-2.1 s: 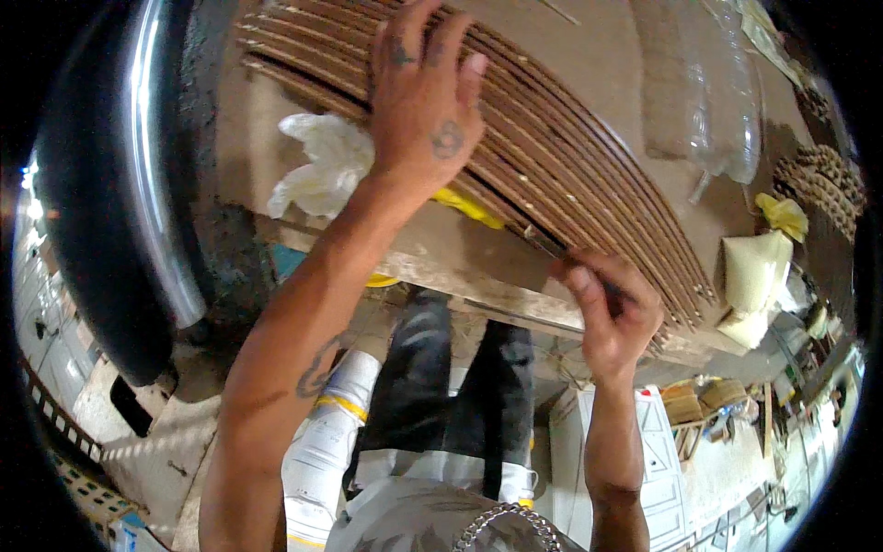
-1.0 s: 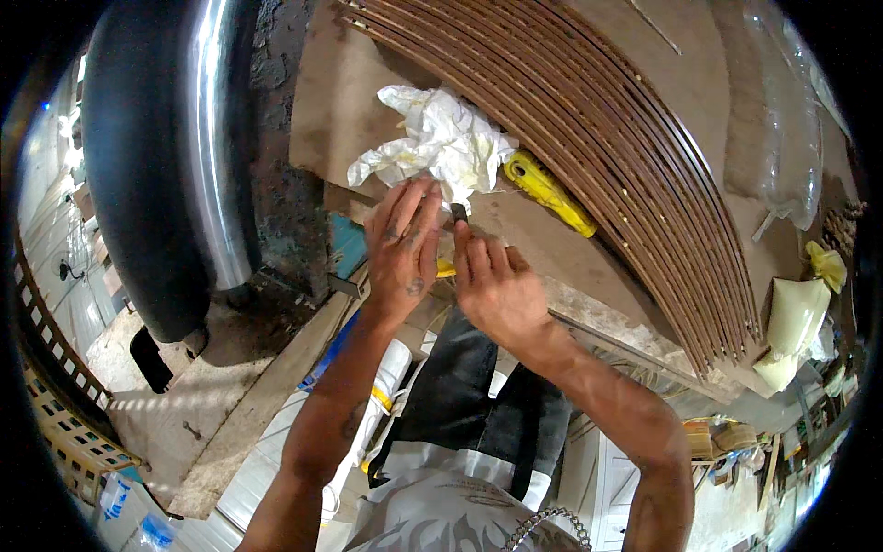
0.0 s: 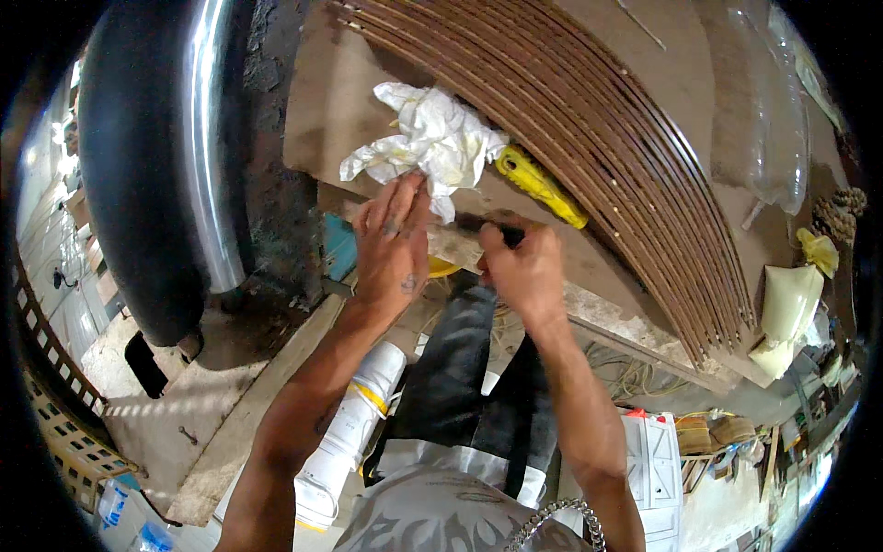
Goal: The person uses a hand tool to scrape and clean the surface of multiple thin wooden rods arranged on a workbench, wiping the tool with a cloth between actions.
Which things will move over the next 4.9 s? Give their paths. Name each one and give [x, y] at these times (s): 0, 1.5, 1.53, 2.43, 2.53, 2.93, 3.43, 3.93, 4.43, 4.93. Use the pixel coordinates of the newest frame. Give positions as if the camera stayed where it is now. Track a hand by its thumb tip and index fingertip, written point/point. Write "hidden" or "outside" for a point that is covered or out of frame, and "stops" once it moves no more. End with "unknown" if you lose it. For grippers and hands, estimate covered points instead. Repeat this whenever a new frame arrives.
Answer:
flat metal scraper blade: [494, 230] [687, 321] [688, 320] [625, 290] [623, 289] [632, 281] [653, 265] [653, 249] [652, 284] [661, 260]
crumpled white cloth: [428, 142] [432, 165] stops
left hand: [416, 230]/[424, 190] [486, 171]/[487, 223] [487, 154]/[486, 209] [609, 57]/[555, 0] [611, 60]/[558, 2] [609, 65]/[560, 12] [606, 60]/[559, 12] [605, 61]/[559, 9] stops
right hand: [484, 231]/[486, 240] [691, 317]/[680, 308] [684, 315]/[676, 304] [617, 299]/[629, 264] [617, 300]/[628, 264] [617, 282]/[622, 247] [633, 263]/[631, 253] [650, 244]/[632, 261] [642, 280]/[642, 257] [644, 258]/[649, 236]

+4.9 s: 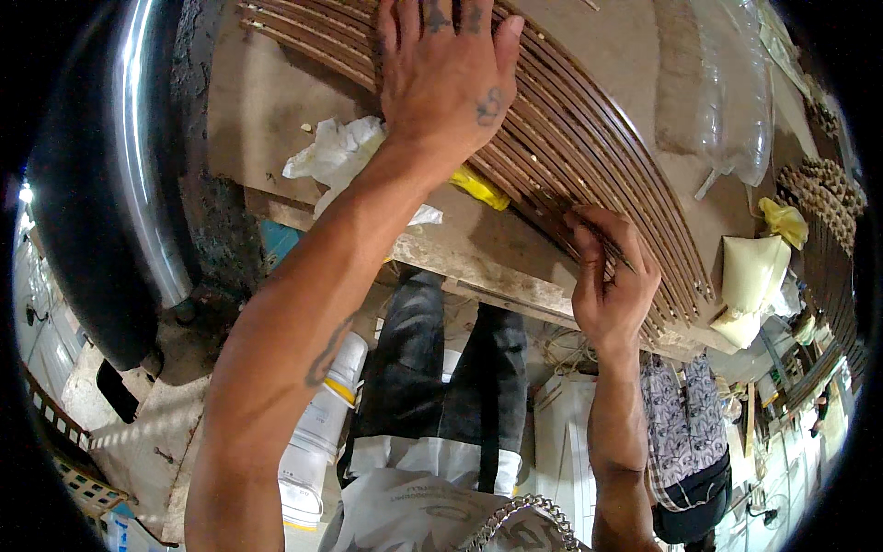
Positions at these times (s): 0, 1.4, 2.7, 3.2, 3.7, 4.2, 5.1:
flat metal scraper blade: [599, 237] [598, 194] [380, 192] [402, 189] [438, 276] [539, 280] [628, 236]
crumpled white cloth: [339, 159] [339, 159] [361, 161] [373, 154] [377, 169] [339, 158] [339, 158]
left hand: [513, 22]/outside [507, 23]/outside [355, 200]/[337, 155] [374, 203]/[359, 146] [364, 191]/[357, 144] [356, 214]/[344, 182] [412, 55]/[389, 98]
right hand: [580, 235]/[582, 212] [604, 186]/[577, 213] [393, 219]/[381, 161] [403, 240]/[408, 223] [451, 286]/[444, 252] [561, 290]/[547, 283] [639, 246]/[628, 230]

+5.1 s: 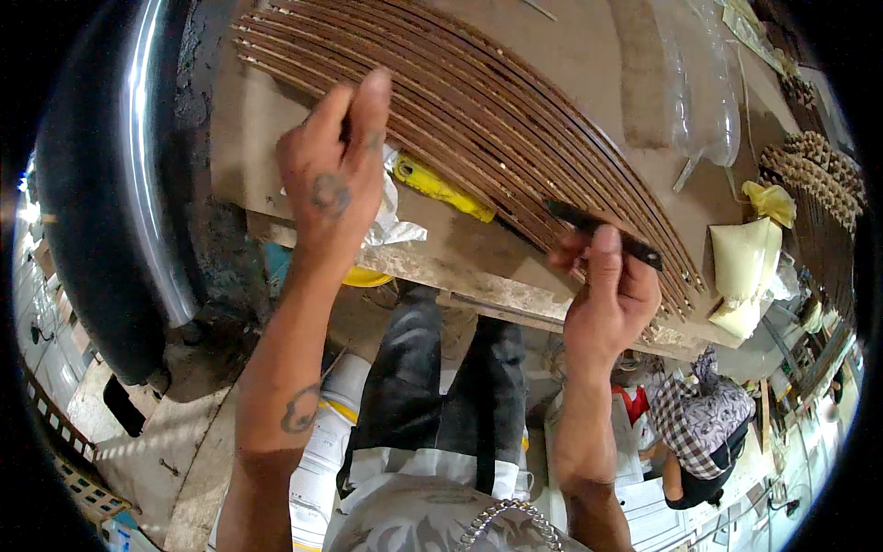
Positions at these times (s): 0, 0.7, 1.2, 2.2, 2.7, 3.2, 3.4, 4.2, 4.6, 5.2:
flat metal scraper blade: [602, 232] [556, 232] [546, 218] [556, 163] [618, 193] [573, 91] [568, 93] [595, 77] [628, 82] [596, 90]
left hand: [387, 84]/[372, 123] [469, 51]/outside [469, 55]/[423, 3] unknown
right hand: [612, 240]/[602, 227] [541, 236]/[544, 199] [543, 222]/[545, 194] [546, 156]/[535, 188] [634, 183]/[609, 198] [562, 93]/[564, 79] [557, 94]/[558, 75] [583, 65]/[582, 69] [630, 74]/[619, 62] [578, 92]/[580, 81]

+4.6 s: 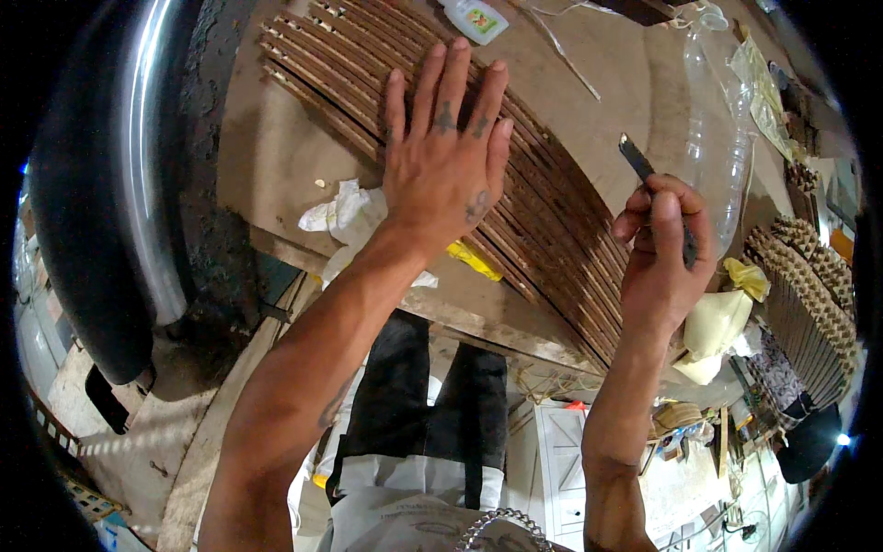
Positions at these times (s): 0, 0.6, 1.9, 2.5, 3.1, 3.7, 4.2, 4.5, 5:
flat metal scraper blade: [655, 193] [624, 191] [395, 232] [506, 322] [607, 227] [589, 199] [599, 176] [553, 177] [547, 154]
crumpled white cloth: [350, 217] [350, 217] [369, 206] [385, 239] [397, 250] stops
left hand: [504, 126]/[501, 68] [500, 127]/[499, 69] [381, 248]/[381, 204] [367, 229]/[364, 197] [478, 52]/[452, 37] [512, 76]/[494, 43] [511, 76]/[493, 47] [515, 78]/[496, 54] [516, 78]/[489, 58]
right hand: [660, 190]/[651, 169] [608, 189]/[612, 177] [395, 277]/[396, 241] [501, 329]/[495, 310] [604, 237]/[605, 208] [579, 204]/[582, 172] [584, 182]/[582, 157] [563, 211]/[559, 160] [560, 215]/[557, 163]

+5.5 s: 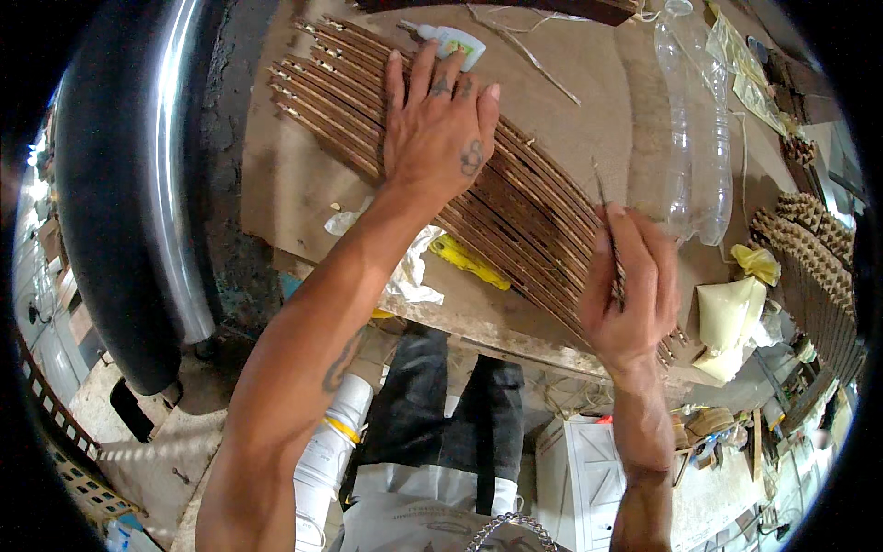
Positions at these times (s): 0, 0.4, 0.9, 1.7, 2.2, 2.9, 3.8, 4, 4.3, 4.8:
flat metal scraper blade: [610, 235] [544, 189] [534, 168] [630, 151] [637, 184] [624, 184] [629, 183] [570, 254] [428, 262] [511, 340]
crumpled white cloth: [406, 262] [406, 262] [406, 262] [406, 262] [406, 262] [406, 262] [406, 262] [406, 262] [382, 244] [342, 224]
left hand: [491, 91]/[470, 78] [490, 91]/[470, 77] [497, 91]/[475, 80] [489, 90]/[474, 77] [520, 150]/[530, 126] [408, 147]/[414, 130] [373, 255]/[363, 255] [346, 273]/[333, 267] [346, 276]/[333, 263] [278, 263]/[279, 249]
right hand: [596, 232]/[607, 200] [555, 227]/[544, 174] [536, 218]/[531, 165] [641, 180]/[634, 124] [631, 201]/[641, 167] [618, 192]/[625, 165] [624, 196]/[628, 169] [557, 256]/[559, 232] [430, 256]/[429, 271] [519, 336]/[515, 339]

